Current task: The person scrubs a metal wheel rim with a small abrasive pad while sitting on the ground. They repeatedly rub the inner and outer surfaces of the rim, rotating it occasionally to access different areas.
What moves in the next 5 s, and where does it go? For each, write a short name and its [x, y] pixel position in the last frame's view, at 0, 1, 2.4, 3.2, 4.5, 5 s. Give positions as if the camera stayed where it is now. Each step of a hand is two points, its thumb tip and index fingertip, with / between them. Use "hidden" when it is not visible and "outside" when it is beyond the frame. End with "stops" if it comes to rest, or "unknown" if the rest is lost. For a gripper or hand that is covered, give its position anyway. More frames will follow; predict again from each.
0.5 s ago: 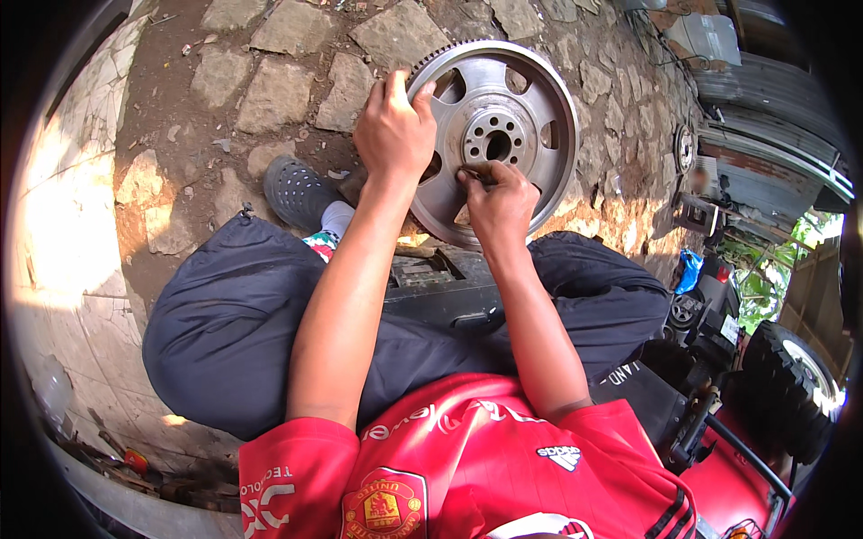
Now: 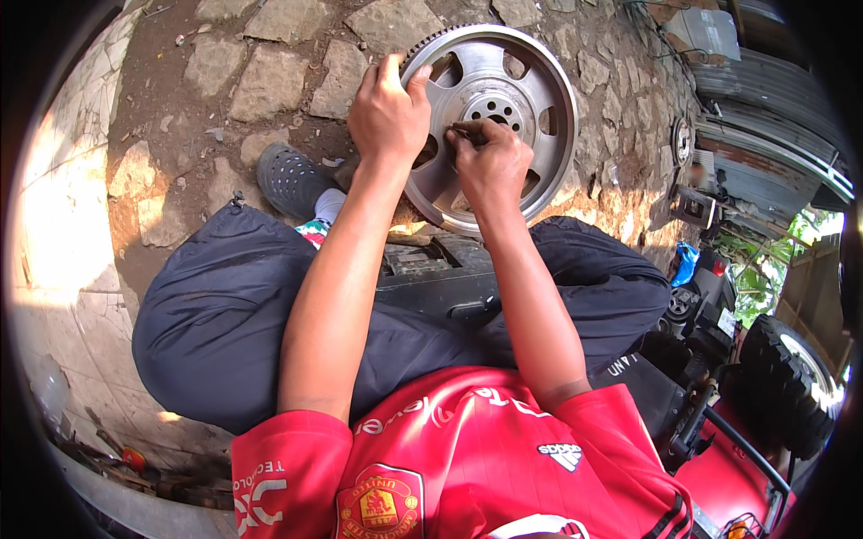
round metal flywheel with toothed rim: [489, 125] [488, 128] [489, 131] [501, 133] [503, 134] [517, 141]
small brown abrasive pad: [465, 131] [462, 133] [503, 180] [485, 198] hidden hidden
wooden-handled wire brush: hidden hidden hidden hidden [506, 161] [542, 230]
left hand: [427, 67]/[397, 59] [425, 68]/[397, 61] [421, 68]/[394, 58] [470, 180]/[470, 168] [429, 147]/[427, 146] [559, 207]/[544, 189]
right hand: [456, 137]/[466, 133] [454, 142]/[464, 136] [490, 181]/[499, 175] [498, 218]/[505, 203] [509, 166]/[522, 163] [556, 241]/[575, 204]

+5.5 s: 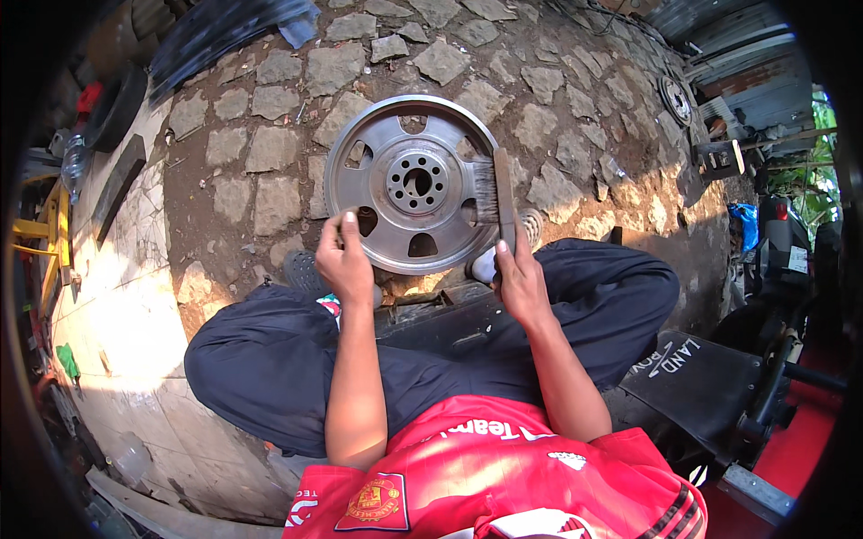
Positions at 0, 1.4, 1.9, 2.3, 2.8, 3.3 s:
wooden-handled wire brush: [503, 195] [460, 169] [456, 168] [432, 149] [435, 152] [397, 176]
left hand: [351, 213]/[353, 213] [331, 205]/[327, 213] [324, 207]/[332, 214] [327, 206]/[331, 216] [326, 211]/[333, 217] [322, 217]/[334, 218]
right hand: [490, 243]/[505, 211] [464, 224]/[478, 173] [466, 214]/[472, 163] [460, 196]/[450, 146] [468, 202]/[451, 152] [438, 218]/[414, 169]

